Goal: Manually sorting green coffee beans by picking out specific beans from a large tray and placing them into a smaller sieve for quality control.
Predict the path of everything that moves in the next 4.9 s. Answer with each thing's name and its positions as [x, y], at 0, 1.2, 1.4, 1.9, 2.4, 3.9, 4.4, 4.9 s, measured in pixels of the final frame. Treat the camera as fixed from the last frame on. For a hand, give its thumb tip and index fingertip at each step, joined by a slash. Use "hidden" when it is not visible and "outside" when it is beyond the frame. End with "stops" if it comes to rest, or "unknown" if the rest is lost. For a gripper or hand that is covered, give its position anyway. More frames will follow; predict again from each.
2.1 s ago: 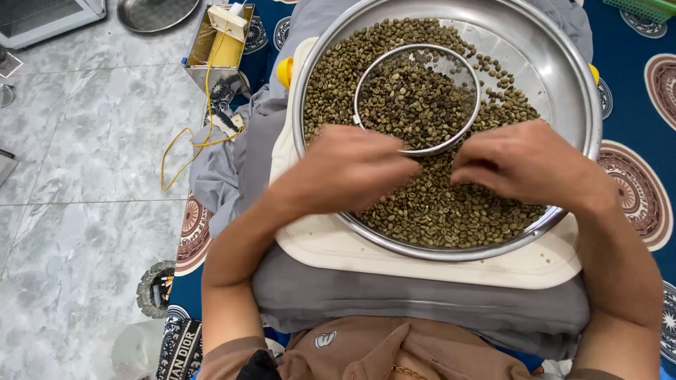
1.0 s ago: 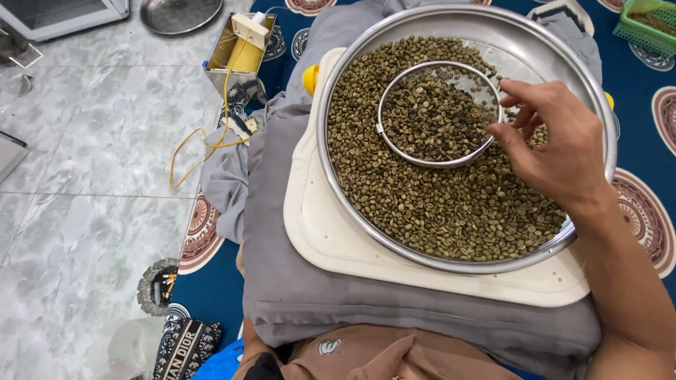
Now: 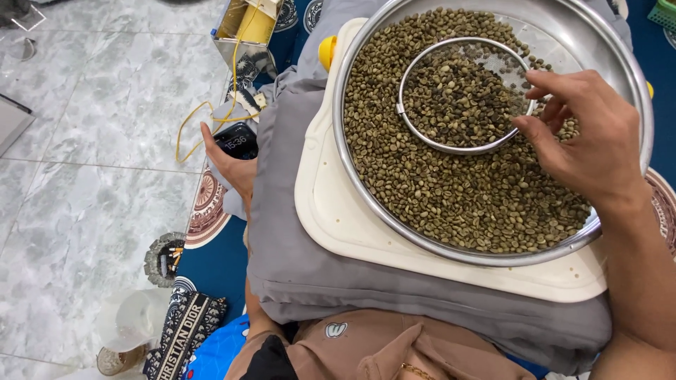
small round metal sieve: [467, 95] [496, 82] [495, 77] [504, 60] stops
left hand: [279, 133]/[204, 124] [436, 166]/[439, 140] [454, 130]/[436, 134] [498, 136]/[502, 131] [482, 145]/[477, 144] [468, 171]/[458, 176] [461, 157]/[461, 160] [472, 148]/[464, 145]
right hand: [519, 115]/[529, 75] [535, 158]/[530, 149] [531, 162]/[526, 150] [522, 159]/[526, 157] [525, 89]/[511, 63] [509, 148]/[500, 135] [515, 173]/[506, 169] [497, 177]/[492, 167]

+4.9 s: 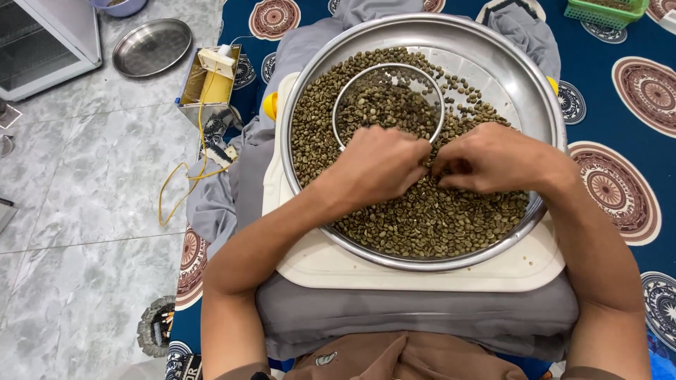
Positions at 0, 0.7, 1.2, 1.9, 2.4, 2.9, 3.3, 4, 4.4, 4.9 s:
small round metal sieve: [389, 113] [389, 113] [389, 113] [389, 113] [389, 113] [389, 113] [389, 113] [398, 96] [393, 104] [377, 97]
left hand: [419, 165]/[412, 163] [417, 135]/[409, 143] [400, 125]/[406, 110] [403, 129]/[411, 106] [408, 134]/[420, 108] [404, 132]/[408, 115] [405, 137]/[411, 115] [415, 126]/[409, 118] [443, 162]/[460, 161] [384, 183]/[407, 208]
right hand: [450, 185]/[444, 178] [440, 101]/[433, 80] [496, 163]/[487, 156] [483, 175]/[475, 169] [481, 176]/[476, 173] [477, 173]/[472, 169] [476, 170]/[473, 168] [433, 100]/[436, 94] [450, 130]/[434, 119] [448, 147]/[444, 137]

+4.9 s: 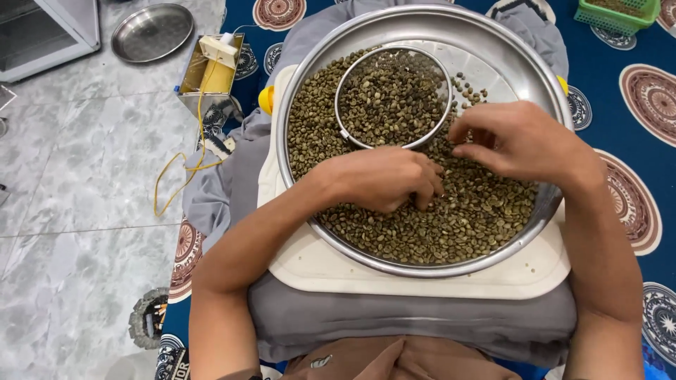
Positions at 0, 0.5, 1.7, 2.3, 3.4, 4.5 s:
small round metal sieve: [393, 98] [393, 98] [441, 95] [442, 121] [457, 143] [419, 117]
left hand: [395, 186]/[417, 212] [392, 143]/[422, 140] [406, 167]/[404, 183] [413, 199]/[414, 195] [433, 149]/[433, 144] [433, 206]/[433, 199]
right hand: [462, 152]/[458, 142] [447, 200]/[437, 188] [452, 142]/[449, 129] [458, 213]/[455, 208] [466, 196]/[470, 188] [460, 197]/[482, 179]

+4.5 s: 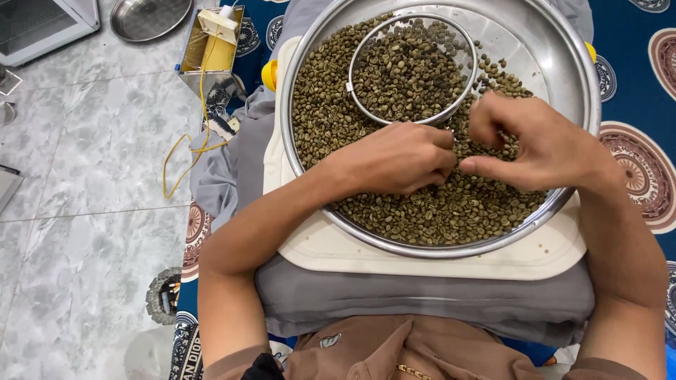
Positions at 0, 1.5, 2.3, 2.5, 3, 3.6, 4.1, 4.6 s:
left hand: [439, 178]/[439, 170] [410, 187]/[417, 169] [415, 170]/[417, 171] [401, 165]/[409, 172] [410, 194]/[419, 174] [421, 158]/[424, 163] [426, 176]/[429, 168] [434, 170]/[422, 160]
right hand: [469, 168]/[493, 146] [448, 193]/[443, 182] [448, 100]/[445, 96] [452, 132]/[450, 137] [446, 174]/[454, 167] [458, 164]/[457, 157] [462, 143]/[458, 140] [458, 174]/[459, 170]

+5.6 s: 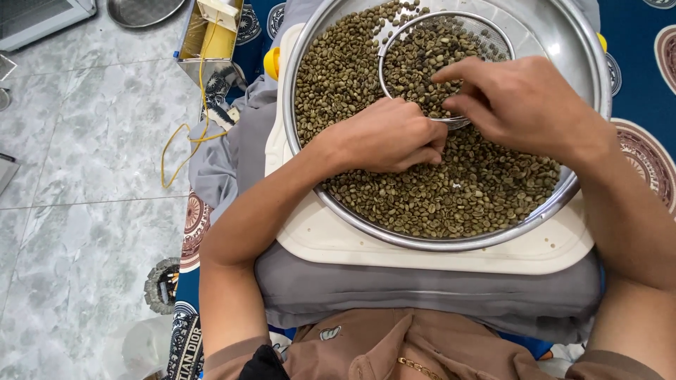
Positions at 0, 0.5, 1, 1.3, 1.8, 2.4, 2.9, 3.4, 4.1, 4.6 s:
left hand: [434, 157]/[427, 152] [414, 185]/[421, 170] [432, 161]/[429, 159] [439, 144]/[442, 148] [428, 172]/[427, 161] [420, 165]/[419, 166] [417, 177]/[421, 170] [430, 170]/[431, 166] [444, 142]/[441, 149] [431, 157]/[416, 170]
right hand: [452, 100]/[440, 73] [462, 179]/[462, 173] [462, 163]/[455, 158] [462, 163]/[460, 160] [461, 171]/[473, 164] [465, 170]/[466, 164] [468, 171]/[463, 164] [465, 180]/[458, 173] [468, 181]/[461, 173] [473, 115]/[466, 100]

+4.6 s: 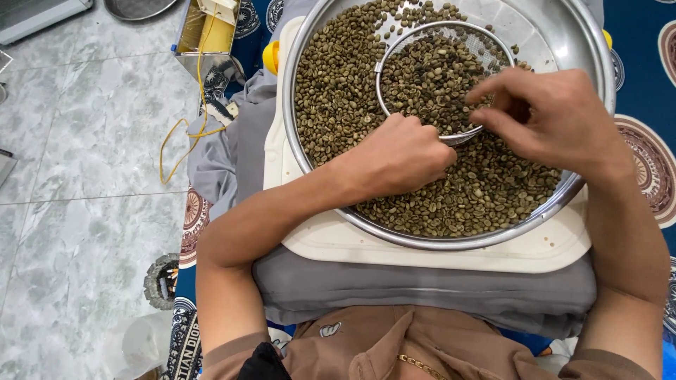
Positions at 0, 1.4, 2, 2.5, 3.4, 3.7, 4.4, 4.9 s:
small round metal sieve: [446, 80] [446, 80] [438, 75] [438, 74] [438, 74] [438, 74] [440, 68] [435, 68]
left hand: [435, 156]/[419, 169] [438, 165]/[423, 173] [441, 171]/[434, 175] [442, 153]/[437, 155] [438, 173]/[431, 177] [448, 186]/[442, 177] [442, 185]/[438, 183] [453, 179]/[451, 167]
right hand: [478, 114]/[472, 98] [468, 123]/[467, 110] [454, 128]/[462, 127] [465, 197]/[460, 184] [467, 151]/[477, 149] [470, 97]/[468, 69] [454, 120]/[462, 116] [455, 121]/[463, 101]

